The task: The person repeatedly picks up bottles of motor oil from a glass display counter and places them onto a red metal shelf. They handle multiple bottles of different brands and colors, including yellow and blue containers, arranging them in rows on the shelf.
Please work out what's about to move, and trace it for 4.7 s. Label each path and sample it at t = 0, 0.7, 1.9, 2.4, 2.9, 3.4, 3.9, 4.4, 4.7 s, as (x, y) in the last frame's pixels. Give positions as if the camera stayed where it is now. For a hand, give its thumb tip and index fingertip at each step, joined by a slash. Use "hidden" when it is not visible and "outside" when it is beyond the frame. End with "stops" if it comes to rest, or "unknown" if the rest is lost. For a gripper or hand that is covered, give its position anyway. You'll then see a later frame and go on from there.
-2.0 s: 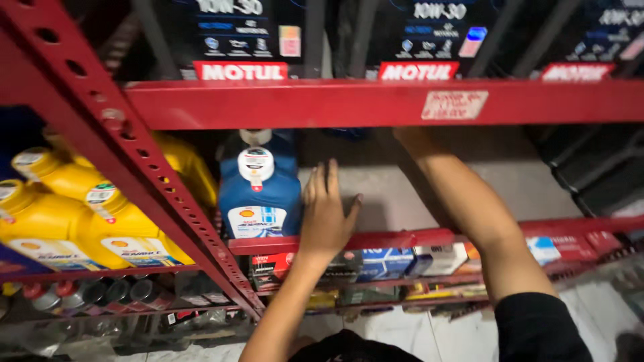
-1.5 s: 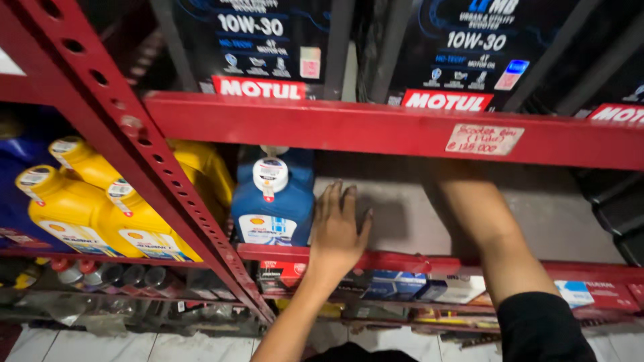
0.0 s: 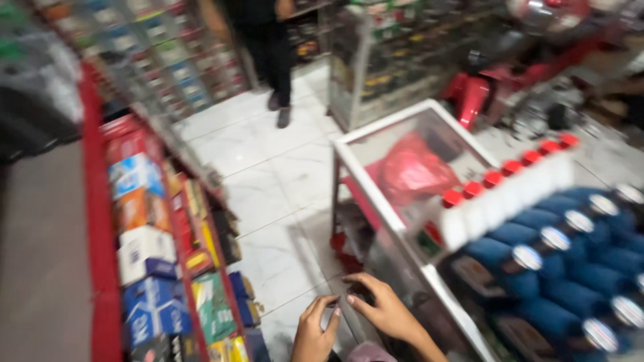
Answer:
blue motor oil bottle: (555, 327) (555, 327) (529, 330) (497, 345) (363, 312) (217, 316) (42, 236) outside outside
left hand: (338, 310)/(336, 297) (464, 299)/(467, 262) (467, 335)/(467, 287) (446, 349)/(452, 303) (354, 324)/(339, 291) (261, 319)/(223, 304) (162, 272)/(114, 249) outside outside
right hand: (348, 299)/(346, 279) (489, 331)/(481, 322) (474, 341)/(506, 323) (458, 359)/(484, 329) (367, 323)/(370, 286) (286, 288)/(270, 261) (163, 234)/(136, 226) outside outside

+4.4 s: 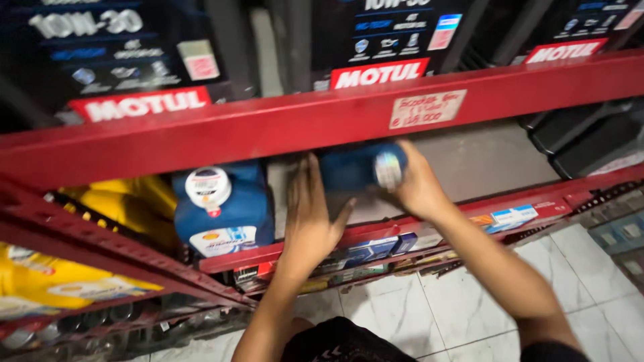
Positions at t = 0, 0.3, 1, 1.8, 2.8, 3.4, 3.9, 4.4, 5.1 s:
blue motor oil bottle: (357, 169) (316, 137) hidden hidden hidden hidden hidden hidden hidden
left hand: (353, 207)/(314, 158) (352, 194)/(312, 155) (352, 192)/(322, 156) (357, 194)/(328, 163) (359, 198)/(330, 166) (351, 226)/(333, 186) (370, 276)/(377, 239) outside outside
right hand: (380, 183)/(379, 151) (342, 115)/(350, 93) (329, 103)/(334, 86) (332, 105)/(337, 91) (334, 112)/(335, 100) (379, 257)/(379, 229) outside outside outside

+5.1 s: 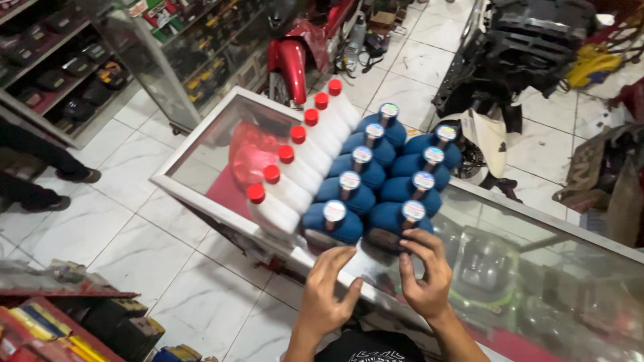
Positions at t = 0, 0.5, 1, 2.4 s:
blue motor oil bottle: (399, 226) (402, 228) (406, 260) (167, 310)
left hand: (359, 278)/(351, 248) (402, 241)/(385, 205) (401, 279)/(387, 234) (180, 320)/(163, 318)
right hand: (399, 253)/(402, 241) (402, 263)/(422, 221) (406, 274)/(412, 239) (194, 312)/(167, 287)

